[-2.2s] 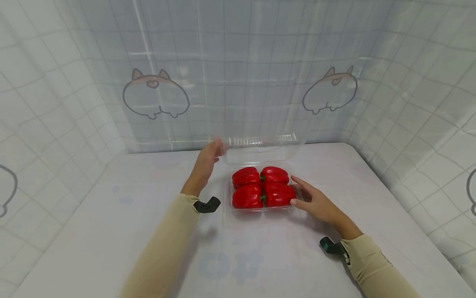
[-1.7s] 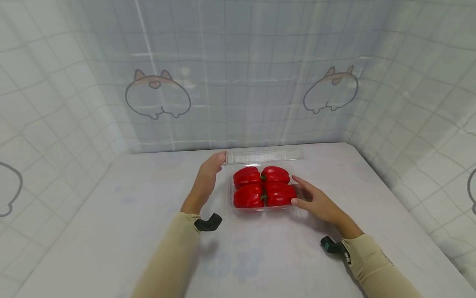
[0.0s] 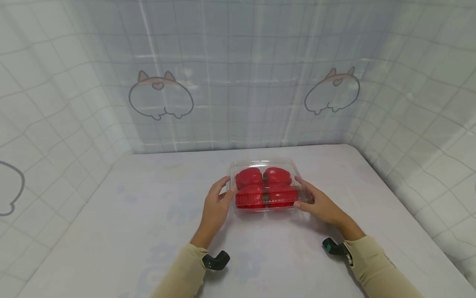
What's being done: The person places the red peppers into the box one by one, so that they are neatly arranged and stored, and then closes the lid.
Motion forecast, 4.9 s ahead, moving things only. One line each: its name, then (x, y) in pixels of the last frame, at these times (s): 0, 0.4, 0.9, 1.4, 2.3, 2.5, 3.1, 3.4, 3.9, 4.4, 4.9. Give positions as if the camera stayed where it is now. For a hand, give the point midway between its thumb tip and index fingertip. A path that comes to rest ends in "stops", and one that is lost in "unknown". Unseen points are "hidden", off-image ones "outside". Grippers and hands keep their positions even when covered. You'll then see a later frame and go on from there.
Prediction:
left hand: (226, 183) (226, 184) (226, 186) (225, 185) (222, 191) (223, 193) (222, 194) (221, 195) (224, 199) stops

